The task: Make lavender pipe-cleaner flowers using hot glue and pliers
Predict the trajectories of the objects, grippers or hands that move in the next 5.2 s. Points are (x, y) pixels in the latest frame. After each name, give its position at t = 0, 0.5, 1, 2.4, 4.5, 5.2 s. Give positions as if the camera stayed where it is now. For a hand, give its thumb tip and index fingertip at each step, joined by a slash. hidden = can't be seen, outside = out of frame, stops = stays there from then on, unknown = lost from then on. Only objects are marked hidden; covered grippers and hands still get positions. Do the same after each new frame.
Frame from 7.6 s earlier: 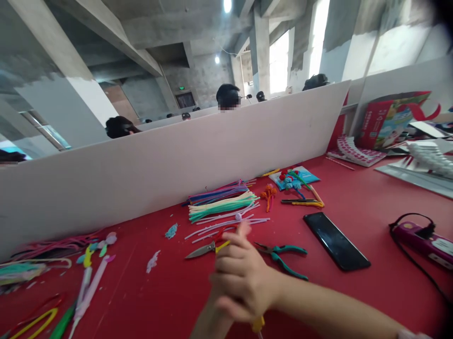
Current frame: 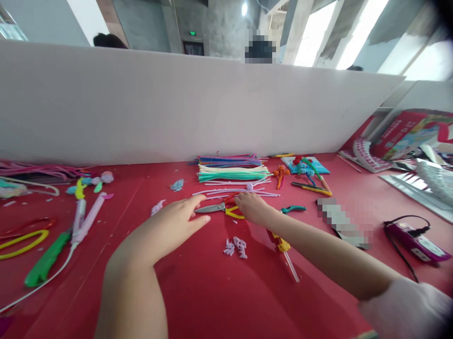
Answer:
scissors with red and yellow handles: (222, 207) (249, 170) (343, 124) (326, 130) (225, 213) (225, 213)
pile of short lavender pipe-cleaner pieces: (236, 248) (236, 248) (238, 248) (262, 234) (257, 238) (257, 238)
left hand: (206, 215)/(203, 198) (215, 221)/(211, 198) (244, 258)/(237, 222) (267, 246)/(262, 220) (222, 221)/(227, 217) (217, 217)/(224, 223)
right hand: (234, 212)/(233, 203) (254, 186)/(254, 185) (329, 157)/(330, 153) (318, 156)/(317, 154) unknown

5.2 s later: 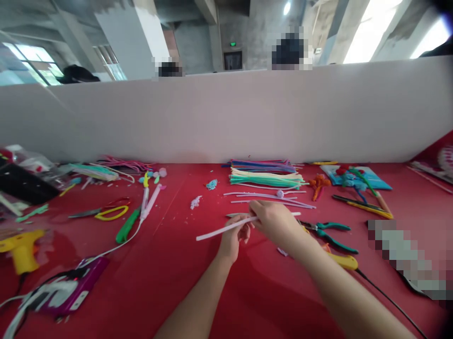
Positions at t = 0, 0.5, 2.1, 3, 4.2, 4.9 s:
long lavender pipe cleaner: (246, 221) (256, 224) (332, 254) (288, 240) (308, 268) (284, 258)
left hand: (246, 217)/(252, 224) (244, 214)/(244, 218) (280, 254)/(280, 256) (258, 230)/(258, 230) (288, 269)/(284, 267) (280, 267)/(276, 268)
right hand: (256, 214)/(255, 215) (262, 221)/(258, 219) (337, 261)/(328, 251) (282, 249)/(281, 238) (292, 267)/(289, 270) (293, 261)/(286, 262)

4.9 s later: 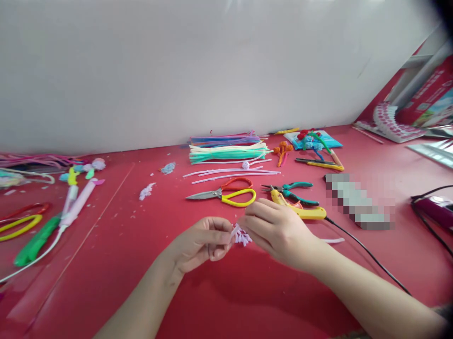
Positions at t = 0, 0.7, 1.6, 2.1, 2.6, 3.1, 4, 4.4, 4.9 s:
long lavender pipe cleaner: (239, 228) (239, 228) (238, 226) (239, 228) (238, 228) (265, 265) (258, 275) (274, 275) (286, 272)
left hand: (235, 239)/(231, 241) (238, 234)/(235, 236) (238, 232)/(235, 234) (241, 234)/(243, 242) (242, 237)/(237, 235) (232, 221)/(225, 221) (236, 226)/(236, 227) (236, 228)/(234, 238) (238, 224)/(236, 232)
right hand: (248, 228)/(243, 232) (249, 232)/(241, 230) (248, 228)/(239, 231) (249, 231)/(245, 238) (248, 229)/(243, 231) (242, 226)/(230, 224) (245, 225)/(244, 233) (242, 228)/(242, 236) (245, 225)/(242, 231)

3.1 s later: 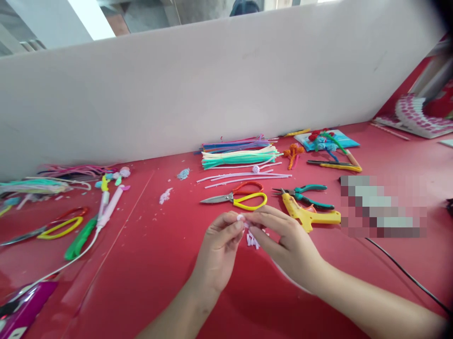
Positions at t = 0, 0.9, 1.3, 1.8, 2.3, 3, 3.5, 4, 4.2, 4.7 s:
long lavender pipe cleaner: (277, 266) (271, 276) (287, 277) (299, 275) (245, 224) (293, 286) (288, 279) (291, 278) (306, 281) (288, 258)
left hand: (244, 224)/(237, 224) (248, 229)/(248, 229) (249, 230)/(247, 240) (250, 227)/(248, 235) (243, 221)/(240, 231) (241, 226)/(242, 237) (242, 222)/(240, 231) (244, 228)/(249, 230) (242, 230)/(247, 236) (243, 225)/(242, 229)
right hand: (254, 229)/(242, 226) (256, 227)/(256, 236) (254, 231)/(254, 238) (257, 228)/(254, 234) (254, 228)/(252, 233) (256, 235)/(252, 240) (250, 231)/(248, 236) (256, 232)/(257, 238) stops

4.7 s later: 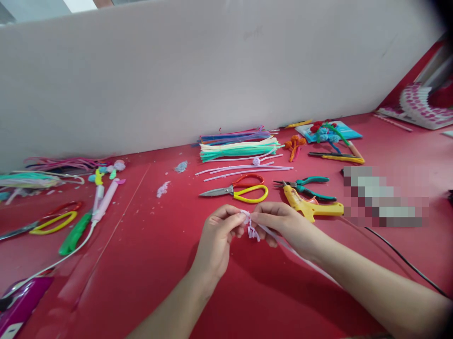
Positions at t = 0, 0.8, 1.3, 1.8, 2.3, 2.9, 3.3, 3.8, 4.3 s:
long lavender pipe cleaner: (292, 250) (256, 225) (254, 224) (250, 221) (253, 219) (253, 216) (256, 221) (253, 224) (248, 215)
left hand: (244, 217)/(243, 221) (255, 223)/(256, 233) (255, 225)/(253, 232) (250, 219)/(248, 227) (250, 218)/(252, 225) (247, 214)/(249, 223) (251, 220)/(250, 230) (251, 217)/(253, 227) (244, 212)/(245, 219)
right hand: (250, 216)/(257, 229) (262, 229)/(265, 238) (256, 227)/(262, 236) (255, 224)/(252, 226) (256, 220)/(257, 225) (256, 222)/(252, 222) (254, 227)/(252, 228) (255, 224)/(254, 227) (257, 222)/(250, 224)

